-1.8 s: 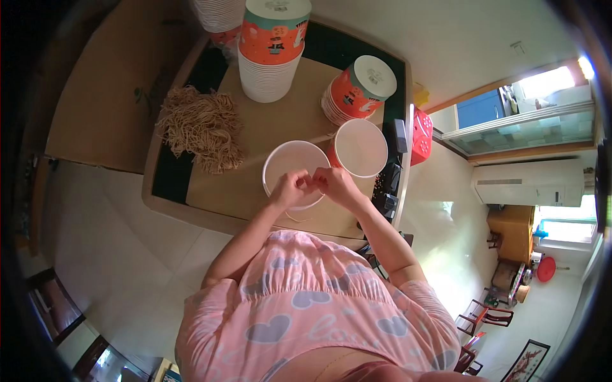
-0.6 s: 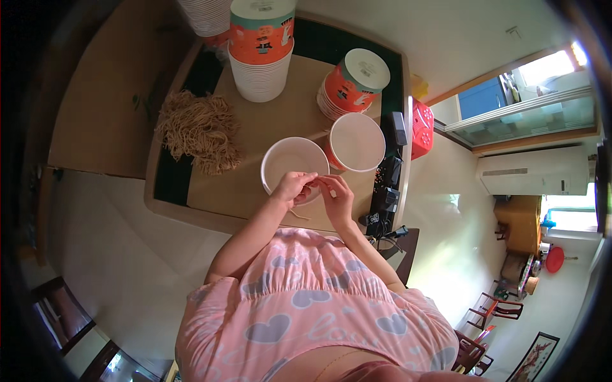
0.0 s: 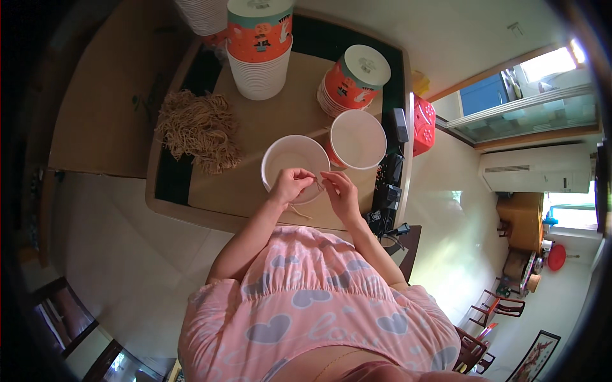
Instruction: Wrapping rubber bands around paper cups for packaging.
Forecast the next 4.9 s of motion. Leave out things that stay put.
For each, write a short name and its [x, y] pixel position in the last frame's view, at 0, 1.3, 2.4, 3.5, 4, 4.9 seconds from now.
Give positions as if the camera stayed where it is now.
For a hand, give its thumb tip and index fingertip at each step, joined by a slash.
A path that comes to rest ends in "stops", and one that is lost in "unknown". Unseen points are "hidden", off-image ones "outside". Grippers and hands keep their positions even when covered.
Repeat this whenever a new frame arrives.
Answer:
beige string: [296, 210] [304, 181] [304, 181] [305, 182] [305, 182] [314, 200]
left hand: [312, 179]/[315, 178] [301, 182]/[301, 179] [301, 181]/[299, 180] [299, 182]/[300, 182] [297, 182]/[296, 181] [310, 205]/[308, 207]
right hand: [326, 181]/[324, 173] [310, 186]/[312, 181] [310, 186]/[309, 183] [312, 186]/[311, 183] [310, 187]/[309, 183] [318, 198]/[317, 194]

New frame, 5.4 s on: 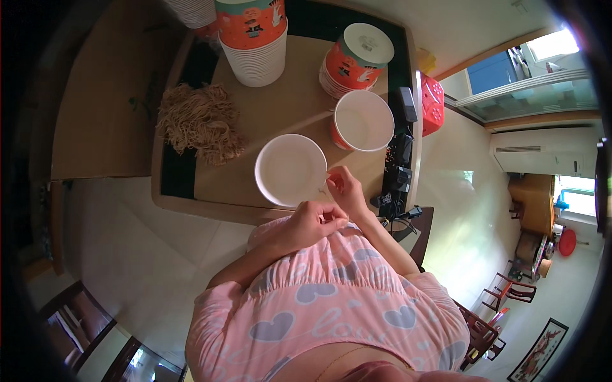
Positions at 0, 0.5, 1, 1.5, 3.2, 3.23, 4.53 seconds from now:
orange paper cup with white inside: [291, 170] [277, 153] [282, 155] [286, 150] stops
beige string: [324, 191] [306, 169] [276, 133] [260, 140] [263, 171] [263, 171] [271, 169]
left hand: [343, 225]/[343, 224] [342, 190]/[343, 191] [266, 152]/[270, 154] [267, 162]/[272, 159] [316, 193]/[318, 184] [316, 192]/[317, 184] [314, 164]/[315, 154]
right hand: [328, 185]/[330, 173] [305, 178]/[308, 150] [301, 124]/[302, 117] [296, 153]/[287, 141] [324, 184]/[323, 170] [324, 184]/[323, 171] [327, 160]/[328, 158]

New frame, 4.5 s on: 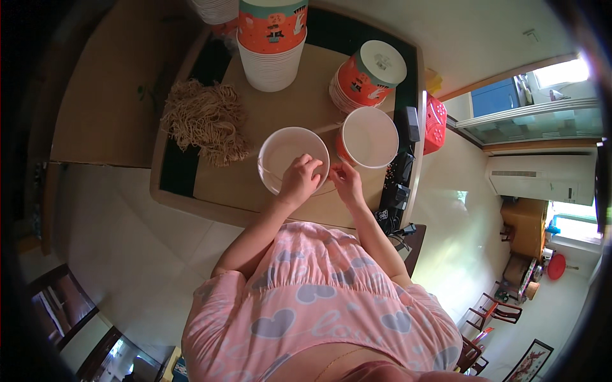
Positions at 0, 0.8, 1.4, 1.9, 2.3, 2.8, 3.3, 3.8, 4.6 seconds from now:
beige string: [274, 176] [274, 176] [277, 176] [276, 174] [277, 174] [275, 177] [278, 175] [273, 175] [317, 176]
left hand: [317, 175]/[319, 165] [329, 194]/[332, 183] [327, 176]/[322, 180] [320, 177]/[322, 167] [323, 176]/[325, 173] [320, 175]/[319, 170] [323, 177]/[321, 177] [309, 177]/[310, 173] [319, 172]/[318, 174]
right hand: [330, 172]/[331, 170] [334, 187]/[332, 189] [330, 184]/[332, 185] [331, 173]/[332, 174] [330, 174]/[330, 174] [328, 176]/[328, 175] [331, 178]/[331, 176] [330, 181]/[331, 178] [323, 175]/[326, 172]

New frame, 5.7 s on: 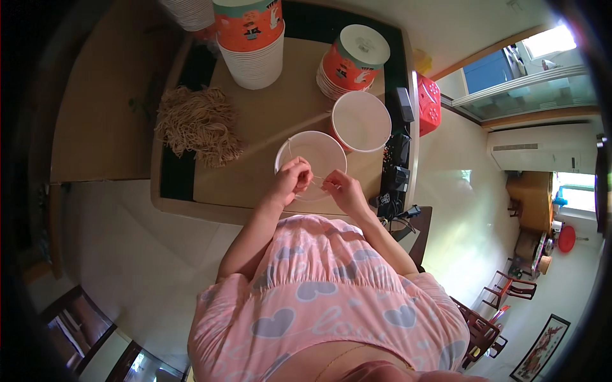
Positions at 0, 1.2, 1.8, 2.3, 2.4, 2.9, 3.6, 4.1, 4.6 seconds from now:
orange paper cup with white inside: [311, 164] [285, 170] [297, 175] [295, 175] [294, 174] [294, 173] [290, 172] stops
beige string: [316, 180] [317, 173] [281, 170] [279, 170] [278, 169] [277, 169] [269, 175] [265, 177] [265, 179]
left hand: [309, 168]/[307, 169] [319, 175]/[315, 173] [316, 188]/[320, 186] [317, 188]/[316, 187] [316, 187]/[316, 186] [311, 199]/[310, 195] [311, 187]/[312, 190] [307, 180]/[309, 186] [306, 184]/[308, 184]
right hand: [326, 186]/[327, 184] [326, 168]/[327, 166] [319, 183]/[320, 180] [322, 184]/[317, 177] [322, 183]/[319, 178] [320, 181]/[322, 179] [320, 189]/[320, 187] [317, 189]/[315, 182] [317, 188]/[315, 182]

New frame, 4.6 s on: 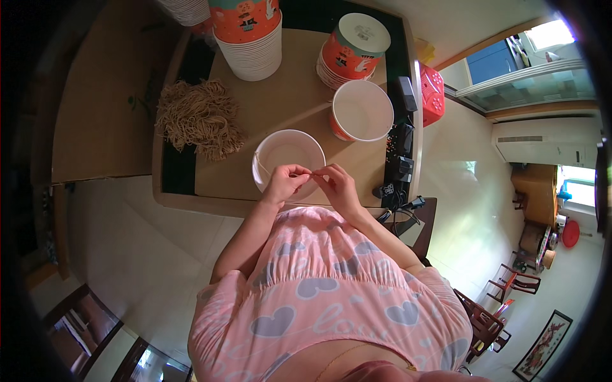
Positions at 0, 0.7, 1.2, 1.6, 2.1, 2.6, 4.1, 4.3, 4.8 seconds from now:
beige string: [266, 171] [312, 175] [313, 172] [313, 172] [311, 174] [313, 174] [307, 180] stops

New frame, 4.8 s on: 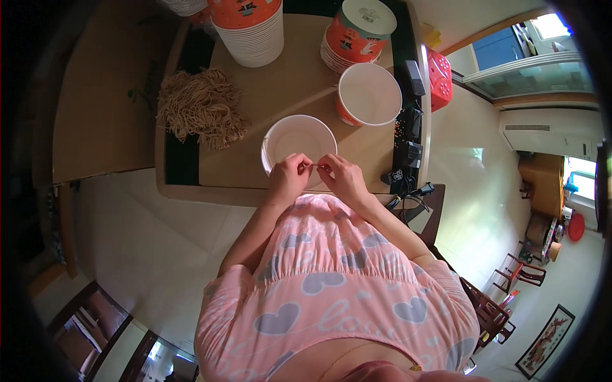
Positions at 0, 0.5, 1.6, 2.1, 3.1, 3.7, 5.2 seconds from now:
orange paper cup with white inside: [299, 150] [297, 161] [294, 159] [292, 157] [300, 171] [309, 170] [374, 10]
left hand: [310, 165]/[308, 163] [308, 166]/[306, 164] [311, 167]/[310, 163] [311, 165]/[311, 160] [309, 166]/[313, 161] [273, 150]/[282, 157] [242, 247]/[269, 217]
right hand: [322, 171]/[323, 166] [321, 170]/[320, 165] [324, 169]/[326, 165] [326, 168]/[326, 165] [331, 162]/[332, 155] [330, 151]/[331, 154] [396, 23]/[390, 9]

